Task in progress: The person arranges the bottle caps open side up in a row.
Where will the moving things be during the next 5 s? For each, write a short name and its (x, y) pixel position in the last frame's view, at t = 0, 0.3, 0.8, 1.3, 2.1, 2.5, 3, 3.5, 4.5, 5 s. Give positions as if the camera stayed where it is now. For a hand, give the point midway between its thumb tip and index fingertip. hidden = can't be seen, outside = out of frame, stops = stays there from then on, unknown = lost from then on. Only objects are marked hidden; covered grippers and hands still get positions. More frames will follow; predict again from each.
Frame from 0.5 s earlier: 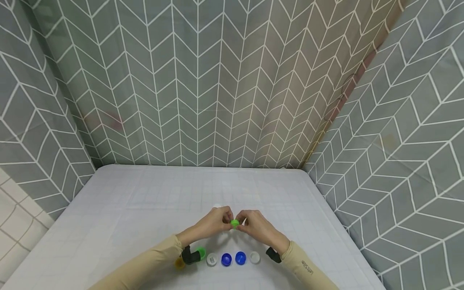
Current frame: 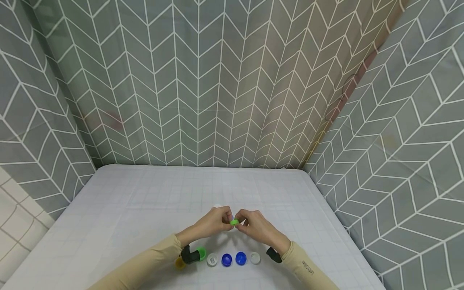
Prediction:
lime green bottle cap: (235, 222) (234, 224) (238, 222) (243, 222) (260, 236) (265, 245) (267, 252) stops
left hand: (230, 228) (231, 230) (235, 226) (242, 227) (259, 241) (265, 252) (266, 258) (266, 259) (251, 245) (236, 232)
right hand: (233, 227) (233, 227) (236, 223) (242, 225) (261, 242) (267, 253) (270, 260) (269, 261) (250, 243) (238, 230)

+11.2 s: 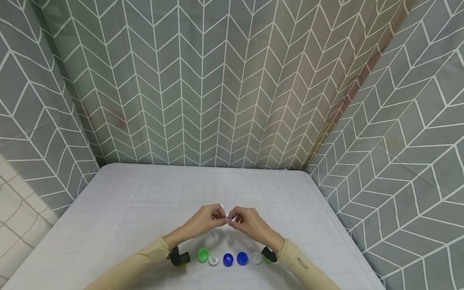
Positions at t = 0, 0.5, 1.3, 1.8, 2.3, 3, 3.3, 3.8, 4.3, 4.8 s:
translucent purple-blue bottle cap: (229, 220) (228, 219) (246, 218) (262, 224) (276, 240) (280, 253) (279, 252) (278, 256) stops
left hand: (225, 222) (227, 221) (243, 223) (260, 228) (273, 244) (277, 259) (277, 258) (270, 254) (238, 225) (211, 212)
right hand: (227, 224) (228, 224) (245, 222) (261, 228) (277, 244) (282, 257) (281, 258) (267, 244) (242, 222) (223, 211)

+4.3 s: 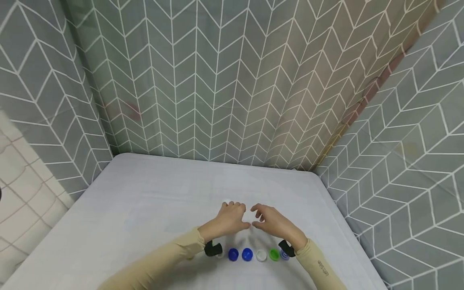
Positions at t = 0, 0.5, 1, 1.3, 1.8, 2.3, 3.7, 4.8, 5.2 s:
white bottle cap: (227, 201) (227, 201) (227, 201) (227, 203) (229, 204) (232, 204) (236, 206) (250, 209) (269, 216)
left hand: (246, 222) (219, 208) (221, 206) (221, 207) (225, 208) (228, 208) (231, 208) (248, 213) (265, 220)
right hand: (251, 220) (231, 207) (227, 206) (226, 207) (229, 207) (231, 207) (234, 209) (250, 212) (268, 220)

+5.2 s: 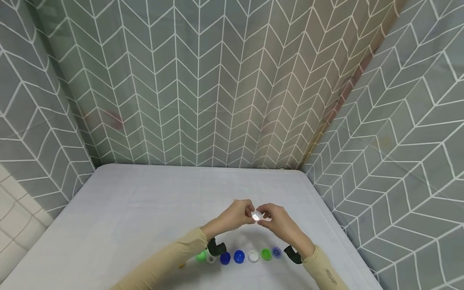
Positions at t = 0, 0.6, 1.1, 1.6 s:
white bottle cap: (257, 215) (286, 228) (290, 245) (288, 250)
left hand: (254, 220) (283, 234) (286, 251) (284, 255)
right hand: (256, 219) (286, 234) (292, 250) (287, 253)

